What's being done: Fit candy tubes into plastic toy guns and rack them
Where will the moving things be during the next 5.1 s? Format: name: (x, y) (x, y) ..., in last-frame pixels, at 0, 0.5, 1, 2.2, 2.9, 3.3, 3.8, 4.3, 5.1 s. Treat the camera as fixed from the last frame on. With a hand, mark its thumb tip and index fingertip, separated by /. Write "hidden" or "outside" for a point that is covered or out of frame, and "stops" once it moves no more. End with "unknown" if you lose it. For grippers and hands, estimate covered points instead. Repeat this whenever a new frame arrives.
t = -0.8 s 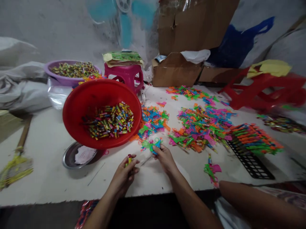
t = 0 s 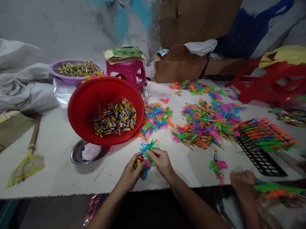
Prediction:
handful of foil candy tubes: (139, 162) (136, 160) (128, 156) (143, 157) (145, 158) hidden hidden hidden hidden
green toy gun: (149, 149) (149, 149) (179, 133) (178, 134) (178, 134) hidden hidden hidden hidden
blue and pink toy gun: (145, 170) (145, 170) (145, 170) (149, 148) (149, 150) (170, 140) hidden hidden hidden
orange and blue toy gun: hidden hidden hidden hidden hidden hidden (138, 137) (145, 149) (147, 153)
left hand: (147, 160)/(145, 155) (145, 158)/(145, 160) (136, 152)/(135, 151) (146, 159)/(145, 151) (144, 162)/(147, 154) (140, 156)/(139, 152) (136, 153)/(133, 147) (140, 146)/(143, 149) (142, 151)/(142, 150)
right hand: (148, 150)/(152, 160) (147, 153)/(148, 157) (170, 138)/(176, 134) (149, 147)/(150, 151) (147, 148)/(151, 156) (165, 142)/(166, 148) (142, 142)/(143, 137) (152, 143)/(150, 140) (148, 149)/(145, 150)

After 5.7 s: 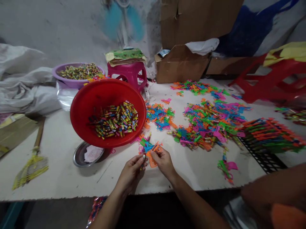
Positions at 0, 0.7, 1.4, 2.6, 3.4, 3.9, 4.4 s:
orange and blue toy gun: (152, 154) (175, 146) (188, 147) stops
green toy gun: (143, 143) (143, 143) (142, 144) (165, 140) stops
handful of blue candy tubes: hidden hidden hidden (137, 162) (137, 166) (137, 166) (129, 162)
left hand: (146, 159)/(146, 155) (149, 162)/(149, 156) (123, 131)/(117, 126) (136, 167)/(140, 161) (137, 168)/(140, 163) (137, 168)/(140, 162) (129, 160)/(134, 153)
right hand: (151, 151)/(151, 154) (175, 141)/(177, 144) (144, 145)/(145, 141) unknown

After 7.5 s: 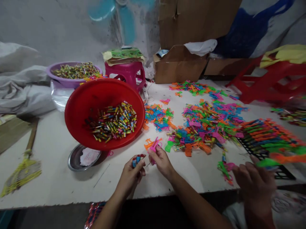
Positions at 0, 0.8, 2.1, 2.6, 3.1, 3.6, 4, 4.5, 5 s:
handful of blue candy tubes: (136, 162) (138, 164) (125, 152) (125, 151) (146, 155) (145, 161) (142, 162) (144, 163) (149, 167)
pink and orange toy gun: (153, 145) (155, 150) (185, 130) (188, 132) stops
orange toy gun: hidden hidden hidden hidden (161, 148) (165, 150) (160, 156) (162, 159) (161, 158)
left hand: (146, 158)/(145, 156) (147, 161)/(147, 161) (131, 151)/(129, 146) (131, 150)/(129, 146) (148, 168)/(151, 160) (152, 158)/(151, 152) (148, 160)/(148, 155) (151, 162)/(152, 159) (154, 168)/(155, 161)
right hand: (150, 149)/(151, 154) (149, 151)/(150, 156) (179, 133)/(178, 127) (152, 141)/(153, 132) (161, 150)/(166, 151) (162, 152)/(160, 147) (156, 152)/(154, 150) (156, 152)/(155, 154) (155, 154)/(152, 156)

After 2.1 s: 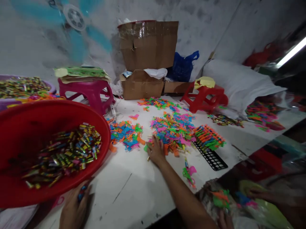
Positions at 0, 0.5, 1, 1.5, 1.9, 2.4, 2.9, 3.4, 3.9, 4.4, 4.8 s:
handful of blue candy tubes: (82, 192) (83, 191) (111, 187) (106, 199) (101, 203) (103, 204) (111, 206) (94, 202) (102, 193) hidden hidden
orange toy gun: hidden hidden (129, 173) (128, 178) (121, 188) (124, 192) (124, 190) (155, 158) stops
blue toy gun piece: hidden hidden hidden hidden hidden hidden hidden hidden hidden (116, 185) (111, 198)
left hand: (92, 188)/(90, 181) (91, 186)/(90, 181) (114, 205)/(118, 192) (114, 192)/(115, 182) (108, 198)/(111, 189) (112, 199)/(116, 192) (116, 205)/(119, 194) (102, 196)/(103, 193) (104, 189)/(106, 184) (106, 183)/(114, 182) (106, 193)/(108, 192)
right hand: (147, 149)/(146, 143) (118, 166)/(121, 155) (129, 174)/(135, 174) (125, 180)/(125, 173) (118, 183)/(118, 180) (118, 183)/(117, 186) (117, 186)/(115, 189) (126, 182)/(125, 170) (124, 170)/(122, 168) (117, 183)/(114, 177) (113, 190)/(110, 187)

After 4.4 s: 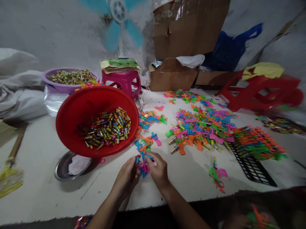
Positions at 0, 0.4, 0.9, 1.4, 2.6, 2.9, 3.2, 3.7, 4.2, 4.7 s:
blue toy gun piece: (144, 160) (140, 168) (113, 165) hidden (102, 161) stops
blue toy gun: hidden hidden (138, 160) (145, 156) (145, 160) (147, 161) (177, 147) (193, 150) stops
pink and blue toy gun: (147, 166) (147, 166) (147, 166) (147, 166) (147, 166) (147, 166) (147, 166) (147, 166) (149, 158) (147, 165)
left hand: (137, 156)/(142, 158) (137, 163)/(138, 164) (112, 161)/(110, 162) (119, 161)/(119, 156) (143, 168)/(140, 165) (143, 172)/(144, 167) (123, 151)/(124, 145) (109, 146)/(107, 145) (145, 162)/(143, 162) (145, 168)/(143, 175)
right hand: (145, 159)/(143, 153) (142, 162)/(139, 160) (147, 156)/(143, 155) (141, 158)/(143, 156) (147, 159)/(149, 156) (147, 160)/(149, 157) (179, 144)/(187, 141) (157, 163)/(157, 156) (147, 160)/(145, 164) (151, 166)/(150, 165)

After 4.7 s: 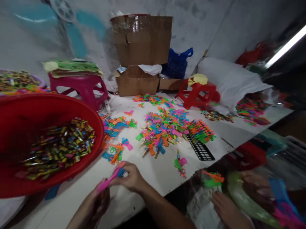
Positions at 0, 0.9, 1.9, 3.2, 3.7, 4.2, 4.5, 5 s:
pink and blue toy gun: (111, 178) (112, 172) (117, 170) hidden hidden hidden hidden hidden
handful of yellow candy tubes: (103, 180) (103, 184) (107, 181) hidden hidden (101, 198) (98, 185) (98, 182)
left hand: (108, 182)/(108, 190) (111, 180)/(110, 180) (108, 184)/(107, 172) unknown
right hand: (114, 178)/(114, 176) (113, 168)/(115, 173) (120, 163)/(122, 170) (185, 144)/(180, 142) unknown

